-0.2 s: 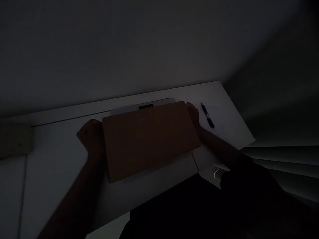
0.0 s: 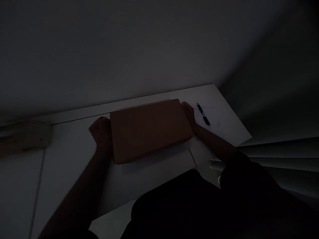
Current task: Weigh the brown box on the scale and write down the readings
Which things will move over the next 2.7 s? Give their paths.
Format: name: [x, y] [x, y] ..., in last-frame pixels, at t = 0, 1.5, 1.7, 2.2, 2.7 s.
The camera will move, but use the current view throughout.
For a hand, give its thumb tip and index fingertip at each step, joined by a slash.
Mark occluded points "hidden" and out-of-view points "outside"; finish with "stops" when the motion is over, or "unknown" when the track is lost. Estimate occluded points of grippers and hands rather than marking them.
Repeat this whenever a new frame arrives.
brown cardboard box: [150, 130] [152, 131] [151, 131] [93, 152] [12, 202]
left hand: [108, 122]/[105, 129] [117, 149]/[115, 128] [118, 147]/[113, 128] [37, 191]/[25, 161] outside
right hand: [181, 103]/[184, 110] [188, 129]/[178, 111] [185, 128]/[179, 111] [135, 146]/[133, 114] [50, 178]/[64, 144]

